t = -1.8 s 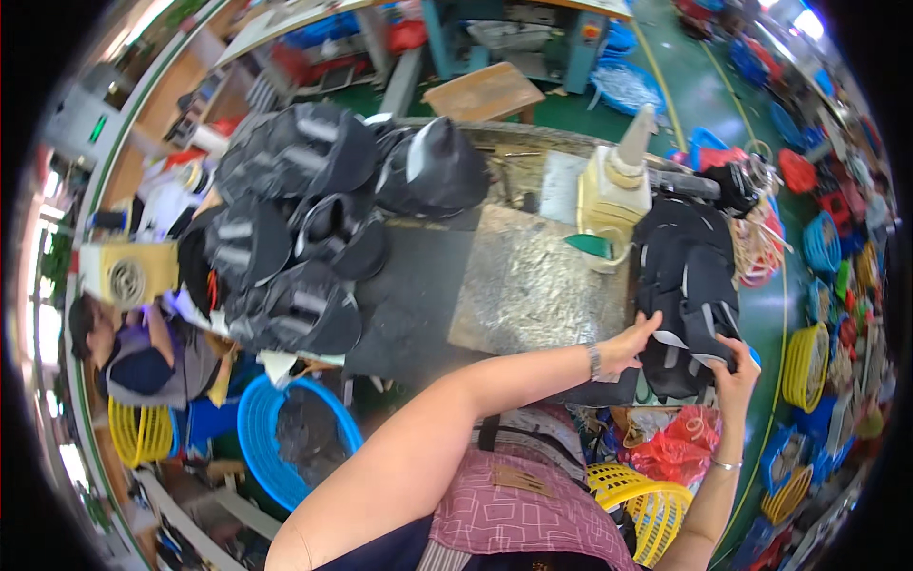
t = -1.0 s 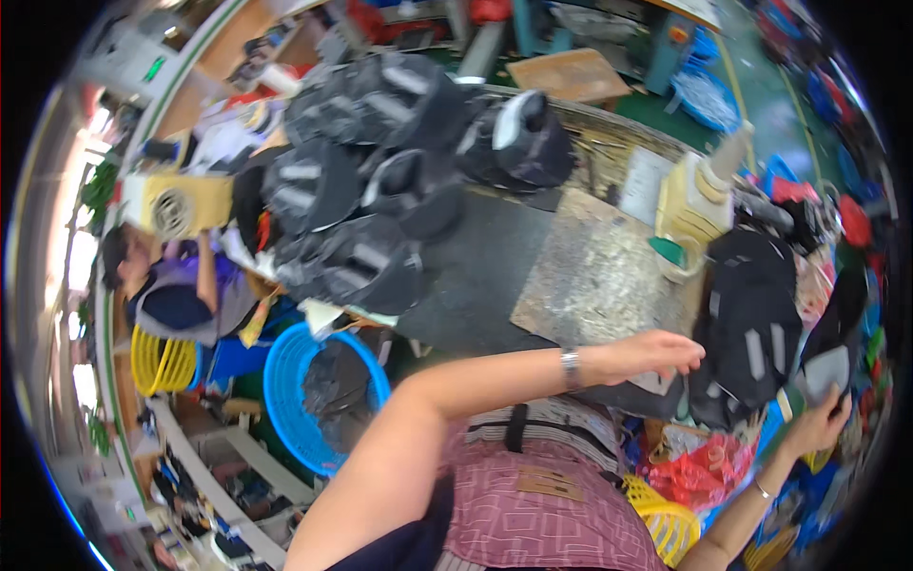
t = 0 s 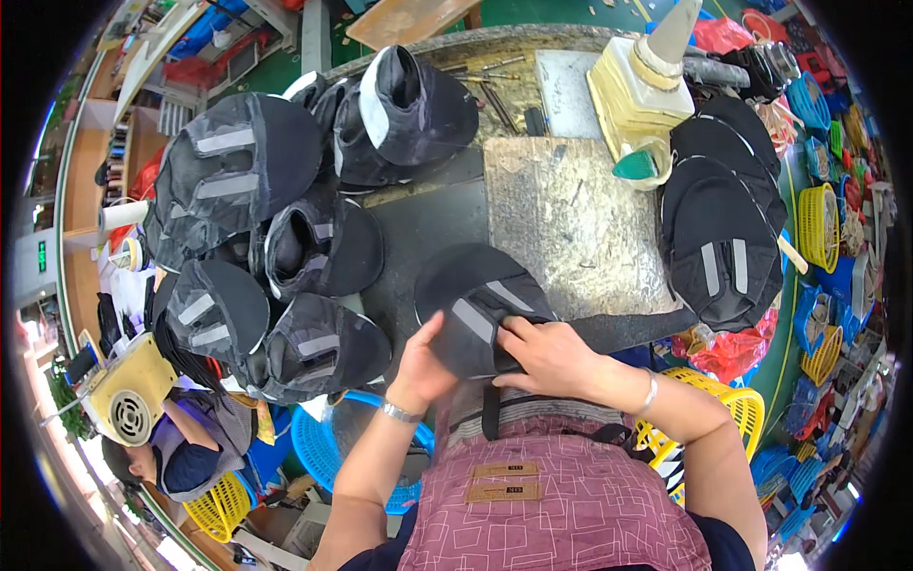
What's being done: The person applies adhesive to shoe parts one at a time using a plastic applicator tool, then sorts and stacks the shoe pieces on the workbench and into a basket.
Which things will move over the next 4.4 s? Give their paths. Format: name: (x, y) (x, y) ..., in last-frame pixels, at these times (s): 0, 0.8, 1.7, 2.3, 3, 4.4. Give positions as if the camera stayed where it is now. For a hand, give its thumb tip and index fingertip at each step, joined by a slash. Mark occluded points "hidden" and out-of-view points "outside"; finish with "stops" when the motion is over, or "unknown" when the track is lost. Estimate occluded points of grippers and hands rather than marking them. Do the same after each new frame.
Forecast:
green plastic glue brush: (635, 166) (635, 166) (692, 186) (525, 291) (559, 234) (647, 251)
black shoe upper with grey stripes: (482, 308) (482, 339) (504, 275) (490, 271) (512, 275) (537, 274)
left hand: (433, 314)/(467, 306) (449, 368)/(462, 348) (505, 325)/(503, 294) (503, 338)/(484, 302) (515, 338)/(521, 303) (547, 301)/(515, 242)
right hand: (507, 379)/(500, 332) (695, 264)/(697, 235) (703, 177)/(695, 182) (520, 300)/(535, 280) (551, 248)/(561, 239) (627, 246)/(636, 246)

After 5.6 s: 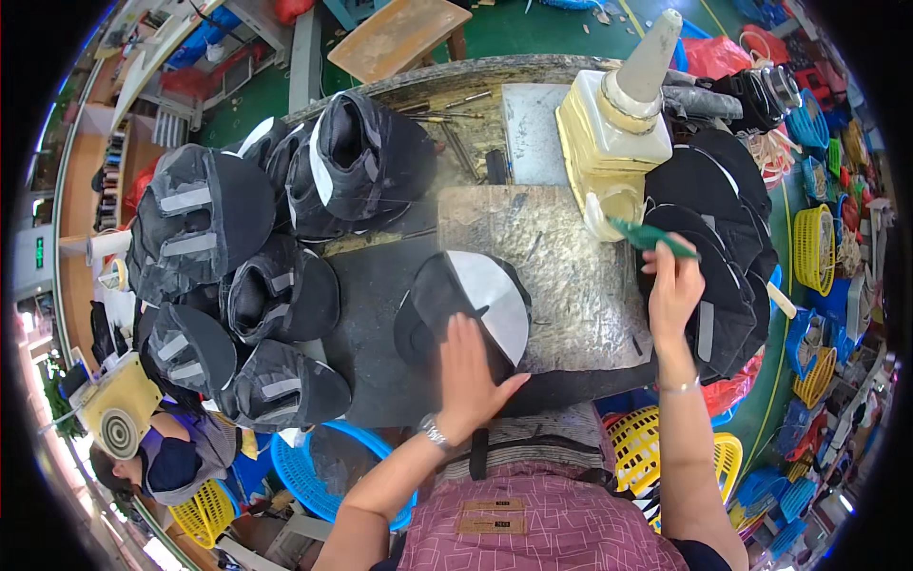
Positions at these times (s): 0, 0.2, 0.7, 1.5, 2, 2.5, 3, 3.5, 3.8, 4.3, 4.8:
green plastic glue brush: (652, 238) (666, 223) (557, 331) (716, 381) (810, 379) (858, 376) hidden (668, 375) (509, 396) (478, 407) (492, 403)
black shoe upper with grey stripes: (464, 311) (466, 305) (466, 322) (419, 135) stops
black shoe upper with grey stripes: (716, 300) (716, 300) (716, 300) (716, 300) (755, 329) (804, 317) hidden (564, 315) (439, 319) (439, 350) (425, 349)
black shoe upper with grey stripes: hidden hidden hidden hidden (700, 251) (718, 256) (744, 251) (739, 281) stops
left hand: (508, 362)/(461, 315) (491, 364)/(480, 337) (472, 373)/(476, 327) (500, 288)/(490, 263) (658, 274)/(667, 277) (710, 320)/(710, 268) (729, 296)/(727, 252) (529, 376)/(541, 333) (400, 334)/(437, 316) (397, 362)/(435, 356) (376, 358)/(406, 348)
right hand: (646, 260)/(650, 251) (668, 221)/(662, 223) (524, 339)/(551, 314) (697, 383)/(738, 349) (807, 367)/(808, 351) (848, 371)/(855, 346) unknown

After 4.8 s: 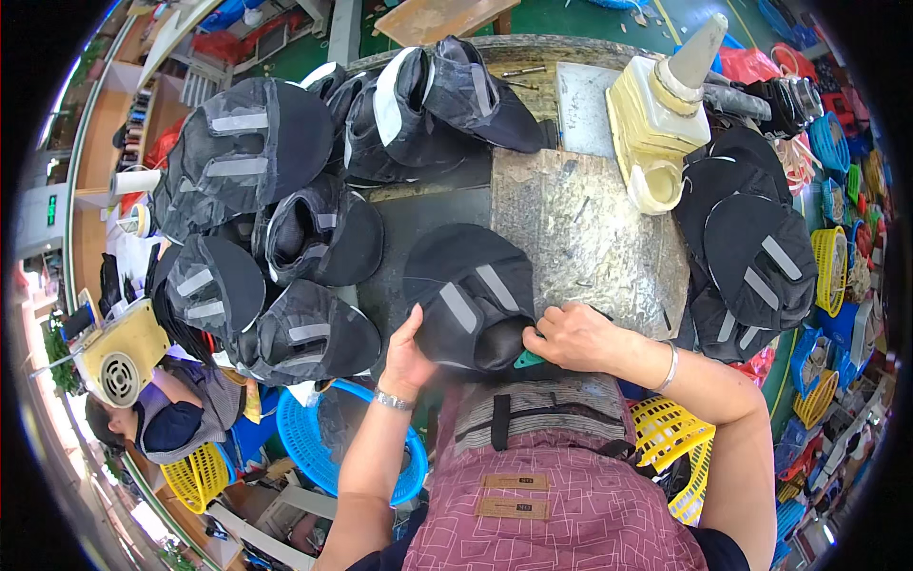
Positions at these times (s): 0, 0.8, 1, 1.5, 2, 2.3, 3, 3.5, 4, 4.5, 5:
green plastic glue brush: (529, 358) (504, 342) (556, 344) (686, 192) (564, 297) (588, 286) (690, 190) (612, 240) (631, 295) (691, 196) (631, 245)
black shoe upper with grey stripes: (468, 298) (453, 311) (447, 313) (523, 293) (525, 299) (528, 302) (502, 267) (516, 259) (517, 254) (541, 270) (540, 272)
left hand: (415, 307)/(445, 300) (400, 337)/(428, 324) (403, 347)/(421, 326) (499, 316)/(494, 289) (509, 340)/(497, 300) (503, 342)/(495, 305) (517, 341)/(515, 307) (532, 321)/(533, 282) (555, 320)/(569, 290) (552, 302)/(530, 243) (553, 312)/(556, 275)
right hand: (549, 345)/(536, 333) (522, 352)/(519, 330) (550, 344)/(546, 313) (700, 194)/(694, 196) (538, 321)/(555, 298) (574, 292)/(588, 279) (697, 191)/(690, 194) (592, 236)/(602, 234) (619, 298)/(643, 282) (696, 191)/(687, 200) (628, 236)/(633, 242)

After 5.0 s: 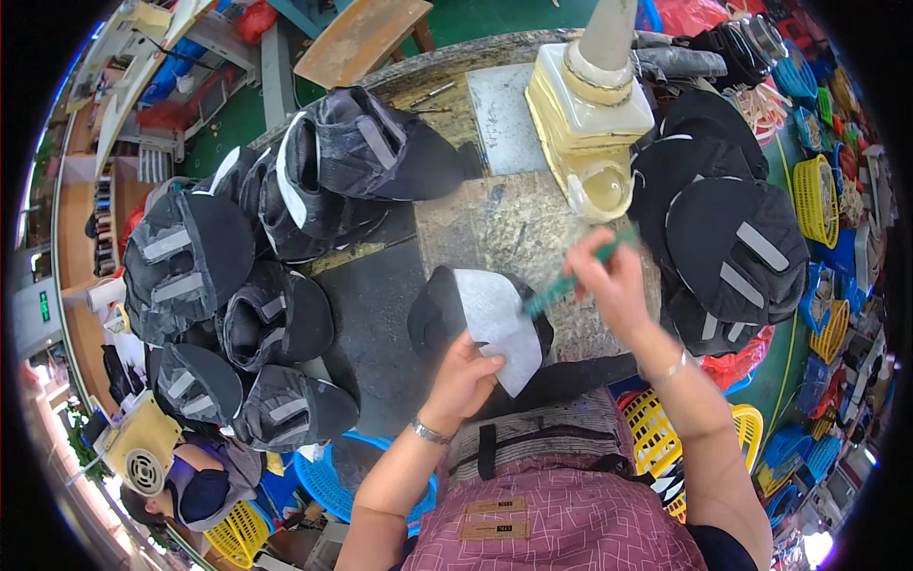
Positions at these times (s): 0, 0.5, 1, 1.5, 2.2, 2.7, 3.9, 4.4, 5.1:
green plastic glue brush: (573, 278) (599, 338) (631, 206) (560, 332) (593, 335) (770, 328) (510, 396) (556, 344) (648, 265)
black shoe upper with grey stripes: (479, 325) (467, 305) (442, 298) (442, 344) (232, 222) (228, 229) stops
black shoe upper with grey stripes: (735, 251) (735, 251) (735, 251) (735, 251) (735, 251) (736, 249) (433, 328) (429, 353) (415, 331)
left hand: (503, 361)/(502, 320) (502, 346)/(486, 285) (463, 358)/(452, 323) (438, 376)/(425, 324) (227, 280)/(217, 276) (583, 316)/(590, 281) (393, 360)/(419, 338) (399, 382)/(416, 363) (426, 405)/(417, 363)
right hand: (567, 270)/(577, 272) (598, 336)/(608, 324) (652, 194)/(638, 205) (512, 358)/(540, 334) (594, 342)/(602, 307) (769, 321)/(781, 310) (530, 413)/(524, 388) (507, 374)/(505, 369) (636, 283)/(645, 255)

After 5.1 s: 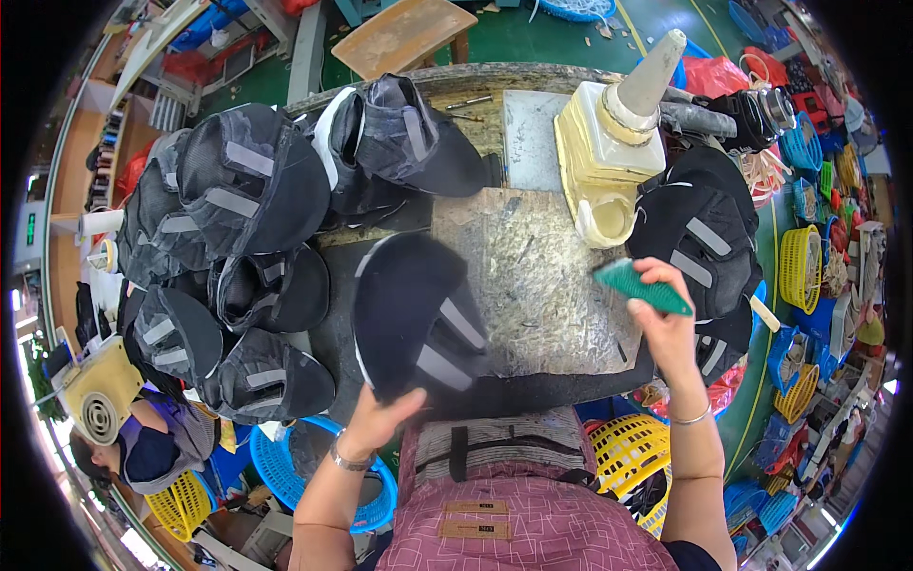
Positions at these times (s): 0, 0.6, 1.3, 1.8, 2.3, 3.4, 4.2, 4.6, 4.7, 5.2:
green plastic glue brush: (642, 287) (547, 298) (529, 286) (543, 310) (636, 260) (541, 293) (553, 247) (550, 353) (542, 371) (542, 365)
black shoe upper with grey stripes: (417, 317) (436, 319) (443, 320) (471, 303) (418, 340) (473, 314) (489, 324) (467, 324) (437, 317) (188, 322)
left hand: (416, 390)/(411, 350) (441, 377)/(423, 342) (443, 377)/(444, 353) (478, 377)/(483, 344) (447, 371)/(437, 339) (464, 301)/(492, 282) (452, 338)/(451, 296) (416, 329)/(431, 301) (407, 334)/(424, 310) (184, 382)/(178, 359)
right hand: (629, 302)/(640, 277) (556, 303)/(558, 291) (528, 291)/(539, 279) (539, 312)/(553, 303) (647, 276)/(648, 263) (538, 307)/(552, 293) (548, 258)/(563, 257) (551, 360)/(564, 348) (537, 373)/(551, 359) (537, 366)/(543, 338)

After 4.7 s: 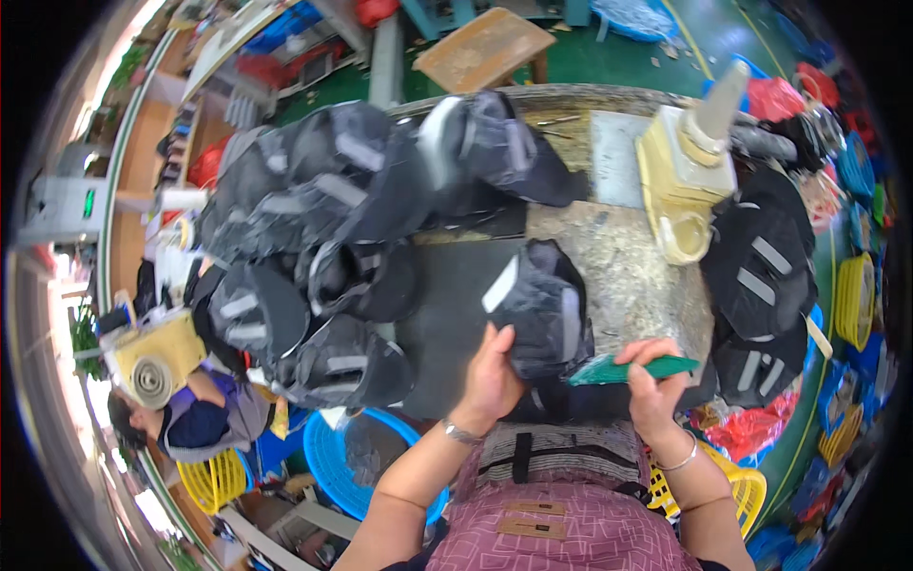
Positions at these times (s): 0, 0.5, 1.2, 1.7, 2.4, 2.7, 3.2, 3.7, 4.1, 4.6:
green plastic glue brush: (632, 370) (632, 364) (795, 310) (832, 325) (674, 400) (717, 248) (591, 349) (629, 341) (727, 255) (613, 264)
black shoe upper with grey stripes: (539, 314) (285, 292) (290, 302) stops
black shoe upper with grey stripes: (760, 268) (760, 268) (761, 274) (797, 282) (559, 318) (551, 345) (561, 338) (557, 344) (517, 320) (551, 305)
left hand: (510, 326)/(527, 308) (267, 349)/(264, 328) (611, 348)/(623, 340) (785, 298)/(785, 297) (508, 335)/(529, 318) (515, 366)/(526, 338) (541, 383)/(535, 339) (527, 378)/(528, 347) (533, 377)/(539, 354) (567, 360)/(576, 327)
right hand: (628, 370)/(641, 359) (629, 364)/(635, 340) (795, 321)/(805, 308) (819, 342)/(852, 302) (644, 403)/(657, 364) (725, 258)/(723, 252) (580, 372)/(600, 343) (624, 344)/(638, 335) (728, 263)/(727, 257) (595, 284)/(606, 276)

